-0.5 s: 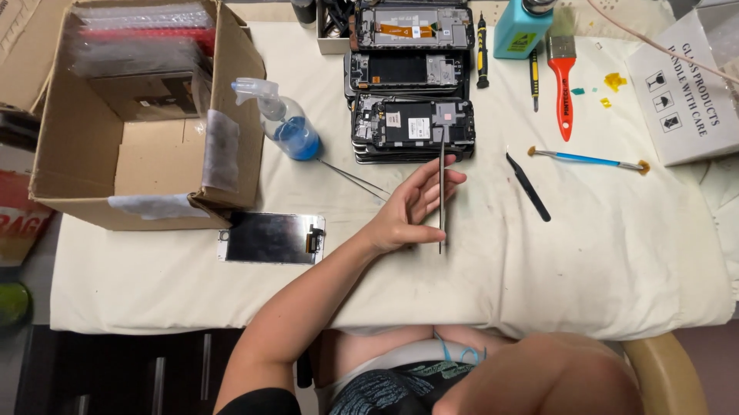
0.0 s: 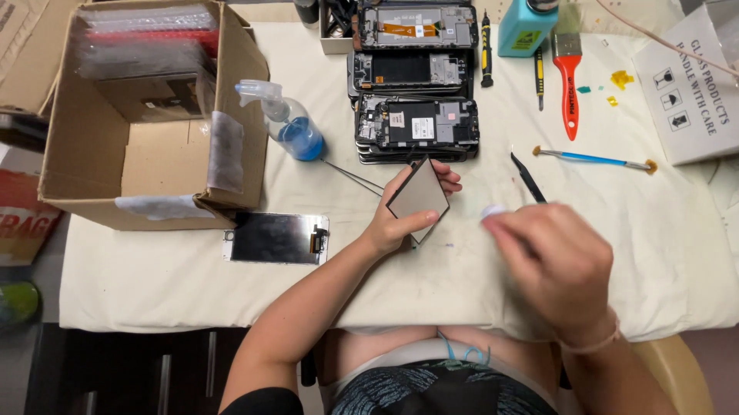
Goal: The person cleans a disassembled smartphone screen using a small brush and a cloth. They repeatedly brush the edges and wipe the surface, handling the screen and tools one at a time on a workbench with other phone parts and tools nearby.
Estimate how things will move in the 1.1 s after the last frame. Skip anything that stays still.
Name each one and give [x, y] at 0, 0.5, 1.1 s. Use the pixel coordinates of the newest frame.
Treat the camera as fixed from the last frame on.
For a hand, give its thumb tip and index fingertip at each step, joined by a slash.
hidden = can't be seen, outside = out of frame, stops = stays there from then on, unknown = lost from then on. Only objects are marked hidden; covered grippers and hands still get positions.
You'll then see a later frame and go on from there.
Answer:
smartphone screen panel with gray back: [418, 202] [410, 200] [433, 180]
small pale blue cloth: [494, 213] [533, 234] hidden
blue double-ended brush: [595, 159] [604, 163] [557, 123]
left hand: [435, 216]/[444, 171] [396, 235]/[434, 160] [430, 208]/[449, 142]
right hand: [490, 232]/[496, 227] [624, 167]/[625, 163] [491, 132]/[490, 131]

